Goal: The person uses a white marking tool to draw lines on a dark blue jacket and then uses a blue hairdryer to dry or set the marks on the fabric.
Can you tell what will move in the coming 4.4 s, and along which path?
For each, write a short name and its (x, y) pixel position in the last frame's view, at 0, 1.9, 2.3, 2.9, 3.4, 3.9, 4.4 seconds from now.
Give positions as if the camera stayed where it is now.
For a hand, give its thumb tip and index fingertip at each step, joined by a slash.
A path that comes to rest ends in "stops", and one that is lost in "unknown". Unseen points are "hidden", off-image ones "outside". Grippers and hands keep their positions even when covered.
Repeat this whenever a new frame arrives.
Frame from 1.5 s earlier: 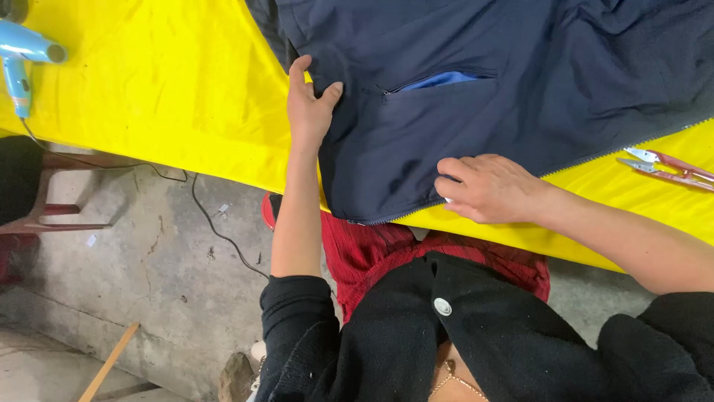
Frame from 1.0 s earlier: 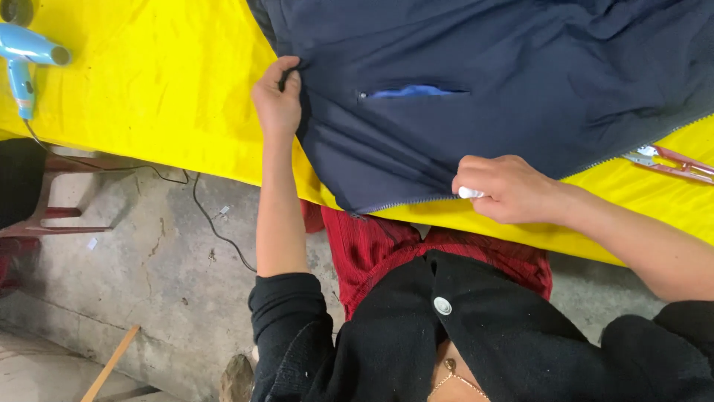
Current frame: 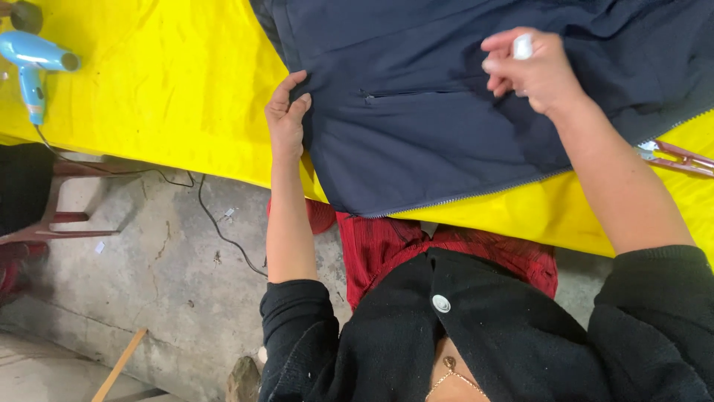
dark blue zip jacket: (474, 89) (471, 84) (467, 86) (466, 82) (465, 78) (469, 73) (473, 71)
small clear spray bottle with white top: (522, 54) (517, 26) (488, 52) hidden hidden hidden hidden
left hand: (305, 89)/(307, 74) (318, 105)/(299, 65) (313, 107)/(299, 68) (361, 120)/(344, 96) (356, 110)/(349, 84) (355, 94)/(357, 83) (357, 86)/(362, 86)
right hand: (484, 61)/(485, 47) (508, 38)/(498, 27) (464, 71)/(457, 45) (362, 96)/(381, 94) (363, 88)/(385, 88) (384, 78)/(385, 75) (378, 84)/(391, 86)

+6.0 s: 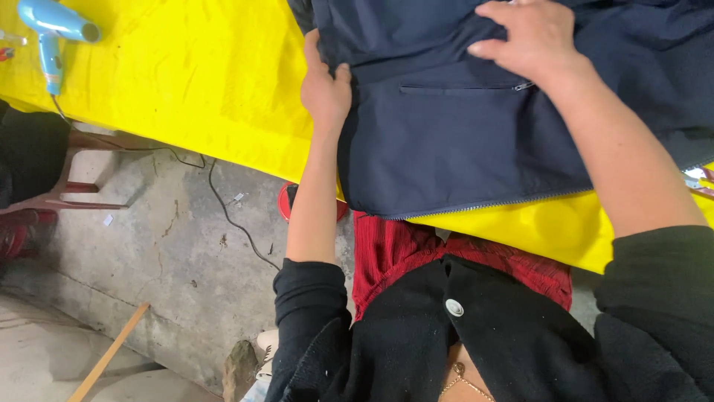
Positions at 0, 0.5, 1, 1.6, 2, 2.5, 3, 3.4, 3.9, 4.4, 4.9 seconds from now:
dark blue zip jacket: (519, 84) (523, 85) (527, 87) (526, 92) (526, 92) (507, 87) (517, 86) (539, 79) (536, 74) (532, 70) (518, 70)
small clear spray bottle with white top: hidden hidden hidden (628, 96) (613, 111) (681, 67) (675, 162) (710, 179) outside outside outside
left hand: (342, 63)/(316, 33) (450, 190)/(449, 131) (465, 240)/(486, 175) (386, 150)/(358, 107) (362, 142)/(343, 112) (299, 131)/(303, 120) (425, 115)/(433, 90) (526, 45)/outside (552, 181)/(586, 112) (562, 148)/(584, 112) (566, 155)/(592, 110)

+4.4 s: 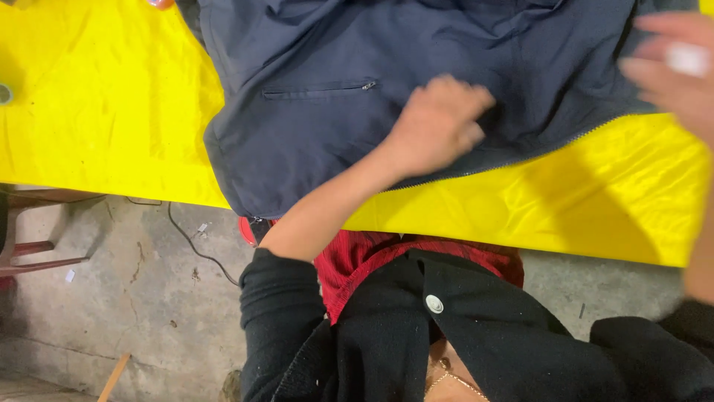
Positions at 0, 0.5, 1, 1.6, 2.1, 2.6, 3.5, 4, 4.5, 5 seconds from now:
dark blue zip jacket: (435, 73) (428, 73) (431, 85) (429, 91) (432, 88) (424, 98) stops
small clear spray bottle with white top: (688, 61) (621, 70) (568, 77) (541, 142) (532, 124) (522, 103) (665, 64) outside hidden hidden
left hand: (475, 142)/(486, 107) (482, 147)/(496, 102) (401, 100)/(381, 52) (468, 224)/(478, 165) (499, 179)/(499, 111) (492, 208)/(508, 153) (387, 207)/(370, 183) (381, 210)/(371, 186) (375, 209)/(374, 190) (368, 210)/(357, 204)
right hand: (590, 60)/(595, 19) (452, 20)/(446, 10) (543, 53)/(553, 21) (532, 159)/(526, 138) (568, 152)/(561, 161) (499, 98)/(499, 70) unknown

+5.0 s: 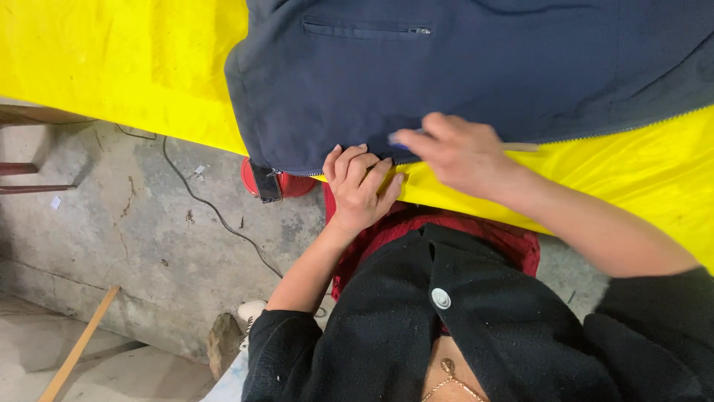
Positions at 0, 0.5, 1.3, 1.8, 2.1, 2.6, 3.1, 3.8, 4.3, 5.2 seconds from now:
blue-headed brush with wooden handle: (460, 143) (470, 156) (690, 142) outside (625, 105) (613, 69) (602, 33) (469, 104) (439, 132) (433, 127)
left hand: (402, 171)/(391, 162) (403, 170)/(389, 166) (396, 167)/(381, 169) stops
right hand: (429, 143)/(404, 135) (443, 155)/(416, 149) (641, 116)/(626, 98) (662, 69)/(650, 50) (585, 101)/(582, 90) (572, 65)/(547, 36) (561, 31)/(536, 5) (428, 97)/(409, 87) (401, 133)/(383, 126) (395, 125)/(376, 117)

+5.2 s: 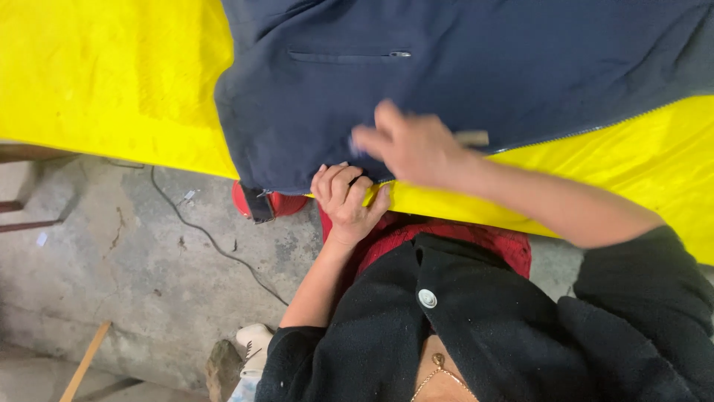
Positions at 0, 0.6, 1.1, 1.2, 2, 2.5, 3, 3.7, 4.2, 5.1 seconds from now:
blue-headed brush with wooden handle: (418, 141) (488, 171) (592, 159) (659, 126) (564, 91) (500, 56) (491, 10) (396, 99) (428, 137) (482, 61)
right hand: (382, 141)/(364, 134) (449, 168)/(437, 161) (554, 148)/(531, 140) (601, 114)/(583, 99) (521, 90)/(501, 72) (456, 55)/(441, 45) outside (362, 104)/(344, 100) (394, 142)/(370, 134) (443, 54)/(427, 43)

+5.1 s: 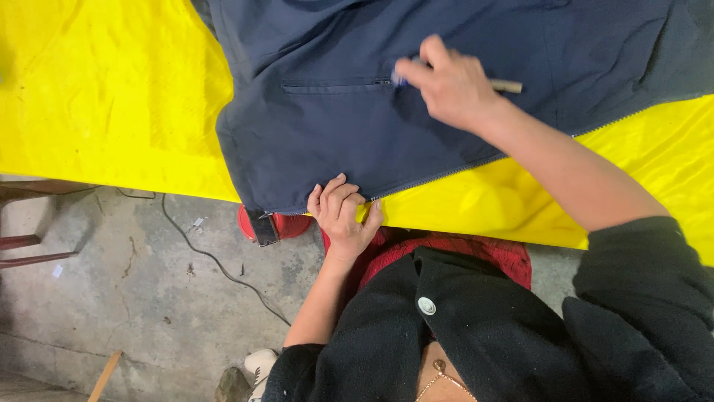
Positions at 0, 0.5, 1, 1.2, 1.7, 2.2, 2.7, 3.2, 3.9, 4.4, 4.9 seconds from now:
blue-headed brush with wooden handle: (457, 80) (496, 58) (579, 133) (619, 116) (605, 139) (591, 32) (558, 83) (464, 100) (411, 103) (539, 107) (618, 152)
right hand: (421, 76)/(406, 68) (466, 59)/(440, 40) (501, 125)/(531, 122) (540, 102)/(559, 104) (550, 137)/(535, 126) (540, 15)/(529, 4) (506, 75)/(487, 67) (421, 106)/(407, 95) (371, 108)/(359, 104) (500, 99)/(488, 83) (558, 135)/(539, 126)

